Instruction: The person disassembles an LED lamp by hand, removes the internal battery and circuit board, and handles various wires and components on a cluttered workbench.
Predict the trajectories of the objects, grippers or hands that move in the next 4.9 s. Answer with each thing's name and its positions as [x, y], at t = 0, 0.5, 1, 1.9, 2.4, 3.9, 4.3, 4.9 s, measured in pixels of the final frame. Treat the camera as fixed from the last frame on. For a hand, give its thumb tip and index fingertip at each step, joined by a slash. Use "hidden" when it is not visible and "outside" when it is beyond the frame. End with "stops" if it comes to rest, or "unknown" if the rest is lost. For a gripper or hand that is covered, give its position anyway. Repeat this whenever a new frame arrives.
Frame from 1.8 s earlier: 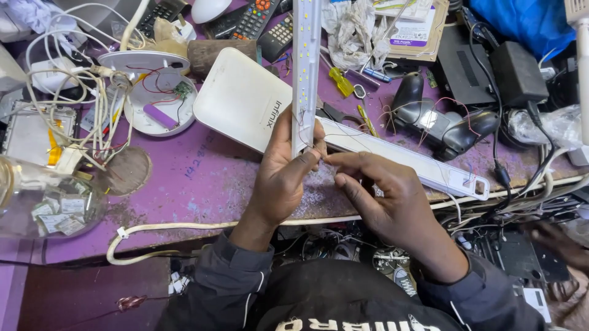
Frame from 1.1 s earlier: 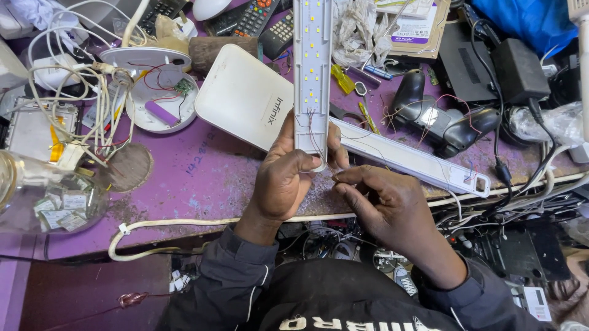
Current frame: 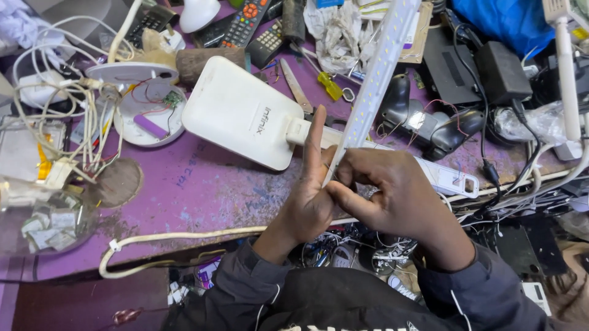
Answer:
white LED light bar: [373, 85] [410, 101] [418, 144] [329, 182] [292, 68] [344, 40] [367, 31] [442, 46]
short red wire with connector: hidden hidden hidden hidden hidden hidden [542, 199] [486, 136]
left hand: [346, 174]/[320, 109] [356, 191]/[370, 140] [345, 199]/[368, 161] [258, 210]/[286, 184] [249, 171]/[258, 159] [329, 95]/[358, 78] [354, 90]/[378, 76] [417, 121]/[418, 112]
right hand: [328, 184]/[351, 194] [413, 149]/[395, 137] [445, 144]/[467, 77] [452, 162]/[499, 122] [438, 191]/[434, 174] unknown

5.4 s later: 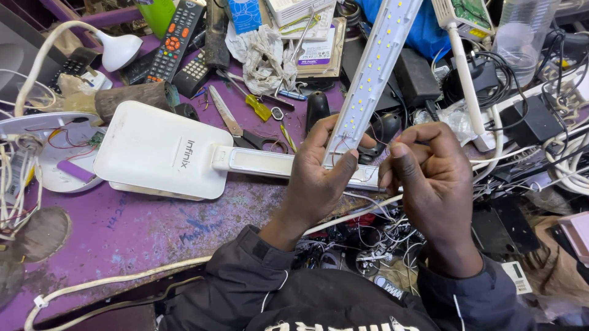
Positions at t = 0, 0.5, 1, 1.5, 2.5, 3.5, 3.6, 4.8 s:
white LED light bar: [375, 72] [366, 76] [371, 80] [382, 82] [396, 72] [392, 82] [391, 81] [329, 92]
short red wire with connector: [405, 147] [418, 145] [426, 153] [452, 171] [423, 176] [431, 195] [419, 188] hidden
left hand: [357, 150]/[362, 130] [370, 160]/[360, 126] [374, 163]/[365, 135] [375, 165]/[376, 144] [384, 168]/[368, 116] [396, 172]/[388, 170] [392, 170]/[385, 167] [368, 162]/[352, 136]
right hand: [395, 145]/[398, 146] [398, 148]/[407, 143] [428, 154]/[423, 149] [456, 177]/[444, 174] [414, 177]/[417, 172] [417, 185]/[419, 203] [423, 182]/[420, 200] [386, 174]/[412, 207]

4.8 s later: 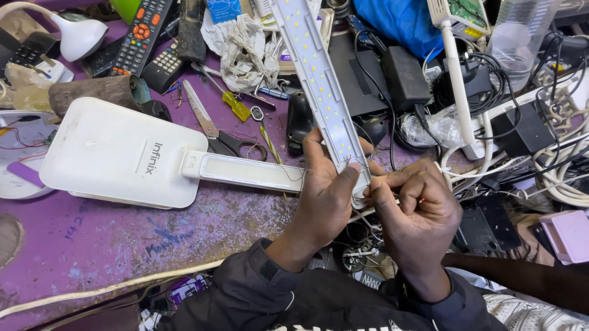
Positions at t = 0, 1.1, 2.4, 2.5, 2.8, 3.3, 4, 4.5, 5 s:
white LED light bar: [318, 87] [309, 87] [311, 96] [312, 96] [312, 97] [315, 98] [324, 93] [333, 92] [346, 95]
left hand: [359, 164]/[343, 135] [357, 162]/[356, 134] [351, 168]/[351, 140] [352, 168]/[352, 142] [352, 168]/[353, 142] [351, 169]/[353, 145] [350, 160]/[358, 144] [354, 160]/[363, 141] [360, 164]/[370, 143]
right hand: [377, 179]/[403, 215] [367, 177]/[393, 209] [357, 182]/[387, 212] [358, 181]/[387, 212] [363, 181]/[389, 214] [361, 181]/[388, 215] [374, 195]/[371, 189] [378, 175]/[381, 163] [376, 165]/[379, 168]

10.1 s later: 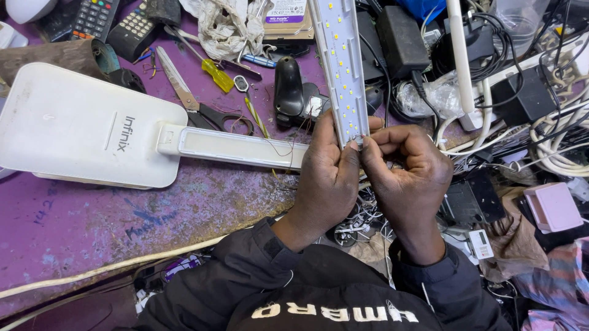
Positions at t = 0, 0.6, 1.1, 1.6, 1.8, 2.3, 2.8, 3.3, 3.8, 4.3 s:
short red wire with connector: hidden hidden hidden hidden hidden [384, 146] [387, 147] [396, 160] [398, 162] [416, 163]
left hand: [355, 140]/[364, 119] [356, 141]/[363, 118] [356, 142]/[366, 119] [356, 141]/[364, 119] [356, 139]/[365, 119] [354, 138]/[361, 116] [361, 142]/[363, 115] [356, 158]/[362, 120] stops
right hand: [369, 136]/[373, 141] [369, 136]/[374, 143] [372, 137]/[375, 144] [369, 138]/[374, 145] [371, 137]/[375, 143] [368, 155]/[390, 144] [369, 152]/[391, 145] [376, 165]/[400, 155] [376, 161]/[404, 157] [392, 167]/[423, 158]

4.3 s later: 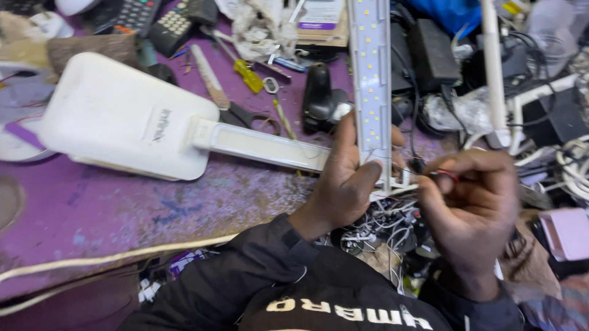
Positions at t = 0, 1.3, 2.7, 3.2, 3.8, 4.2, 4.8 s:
white LED light bar: [371, 81] [209, 57] [51, 97] [110, 86] [192, 102] [120, 140] [120, 140]
white Infinix lamp body with arm: [177, 131] [177, 131] [199, 66] [238, 76] [335, 29] [317, 29] [253, 90]
purple cylindrical battery: hidden hidden hidden [275, 106] [331, 83] [344, 94] [292, 146]
left hand: [383, 163]/[384, 125] [234, 125]/[212, 68] [141, 161]/[118, 132] [191, 152]/[132, 100] [234, 144]/[220, 111] [287, 136]/[240, 79] [277, 144]/[294, 119]
right hand: [419, 176]/[453, 169] [429, 209]/[432, 193] [411, 106]/[412, 86] [436, 115]/[426, 98] [459, 108]/[436, 105] [465, 116]/[437, 112] [445, 148]/[434, 120]

